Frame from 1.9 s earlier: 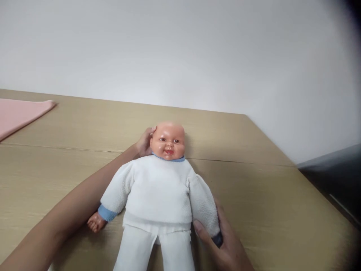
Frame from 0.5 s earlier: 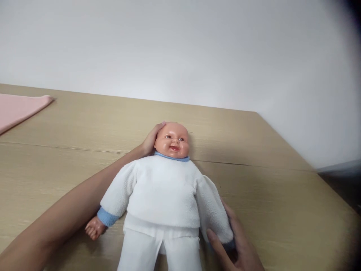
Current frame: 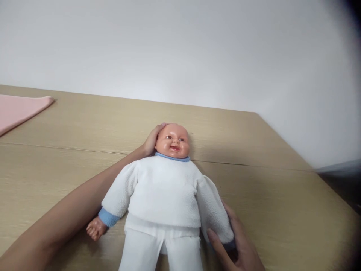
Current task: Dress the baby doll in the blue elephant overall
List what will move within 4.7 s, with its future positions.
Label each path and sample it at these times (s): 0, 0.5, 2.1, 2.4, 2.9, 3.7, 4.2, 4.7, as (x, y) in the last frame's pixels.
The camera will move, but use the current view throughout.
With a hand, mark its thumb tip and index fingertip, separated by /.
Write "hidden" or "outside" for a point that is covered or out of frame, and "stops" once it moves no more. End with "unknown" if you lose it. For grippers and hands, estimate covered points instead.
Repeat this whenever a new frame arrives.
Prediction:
baby doll in white clothes: (165, 202) (164, 203) outside stops
right hand: (211, 228)/(214, 200) (211, 226)/(214, 202) outside outside outside unknown

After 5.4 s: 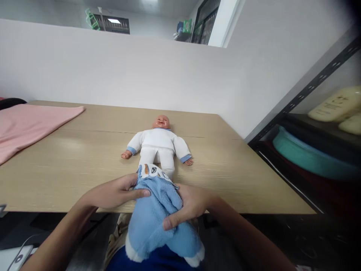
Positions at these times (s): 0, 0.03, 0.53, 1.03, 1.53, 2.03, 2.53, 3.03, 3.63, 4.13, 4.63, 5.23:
blue elephant overall: (160, 215) (157, 214) (153, 211) (156, 205) (152, 199) (153, 206) (156, 206) (158, 190) (162, 182) (164, 184) (164, 189) (161, 184)
left hand: (153, 192)/(158, 188) (153, 189)/(158, 187) (144, 176)/(151, 182) (133, 214)/(155, 189) (142, 197)/(143, 203) (138, 196)/(135, 188) (139, 198)/(140, 180) (142, 182)/(143, 178) (141, 157)/(142, 157) (162, 169)/(156, 164) (164, 175)/(168, 171) (166, 166)/(168, 164)
right hand: (162, 235)/(146, 202) (161, 230)/(146, 198) (161, 209)/(150, 194) unknown

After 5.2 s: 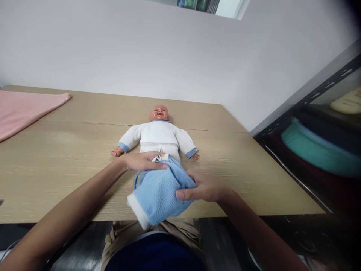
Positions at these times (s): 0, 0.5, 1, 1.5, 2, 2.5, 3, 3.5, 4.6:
blue elephant overall: (161, 190) (167, 186) (167, 184) (172, 186) (177, 191) (179, 198) (181, 204) (180, 202) (174, 185)
left hand: (166, 167)/(169, 163) (165, 176)/(170, 169) (159, 178)/(165, 174) (173, 178)/(172, 175) (172, 190)/(178, 176) (169, 189)/(176, 179) (169, 195)/(179, 182) (169, 194)/(176, 183) (181, 193)/(163, 185)
right hand: (176, 193)/(170, 189) (175, 204)/(165, 190) unknown

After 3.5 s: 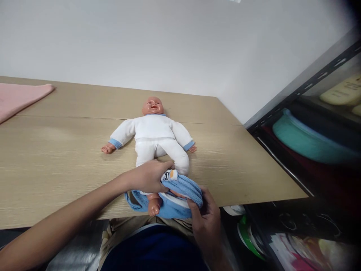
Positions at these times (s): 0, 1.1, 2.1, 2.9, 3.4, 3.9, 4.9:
blue elephant overall: (176, 196) (170, 180) (163, 182) (161, 170) (159, 167) (154, 153) (158, 157)
left hand: (166, 189)/(171, 177) (177, 187)/(159, 180) (140, 175)/(138, 173) (140, 156)/(138, 158) (142, 147)/(141, 147) (144, 132)/(143, 136) (141, 131)/(138, 134)
right hand: (187, 194)/(186, 191) (182, 183)/(180, 173) (181, 163)/(182, 166) (174, 150)/(176, 151) (171, 148)/(174, 150) (168, 136)/(167, 140) (173, 137)/(178, 140)

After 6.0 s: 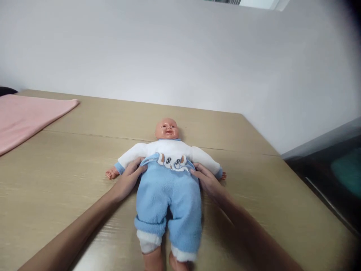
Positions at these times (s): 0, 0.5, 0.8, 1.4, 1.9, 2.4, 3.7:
blue elephant overall: (169, 196) (173, 192) (170, 191) (169, 187) (168, 186) (167, 187) (160, 185)
left hand: (149, 165)/(150, 167) (148, 166)/(153, 164) (147, 160)/(153, 164) (152, 154)/(152, 159) (145, 153)/(145, 155) (143, 156)/(144, 159) (131, 162)/(133, 163)
right hand: (189, 169)/(188, 171) (194, 168)/(189, 172) (194, 173)/(188, 174) (189, 158)/(189, 164) (196, 164)/(195, 161) (146, 141)/(142, 139) (150, 145)/(138, 144)

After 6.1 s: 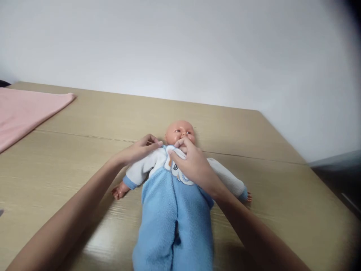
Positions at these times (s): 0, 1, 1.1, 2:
blue elephant overall: (176, 209) (179, 209) (178, 209) (179, 216)
left hand: (164, 144)/(159, 146) (146, 179)/(145, 160) (138, 180)/(142, 163) (217, 177)/(212, 169)
right hand: (169, 150)/(174, 149) (207, 172)/(208, 173) (213, 175)/(213, 174) (244, 193)/(247, 178)

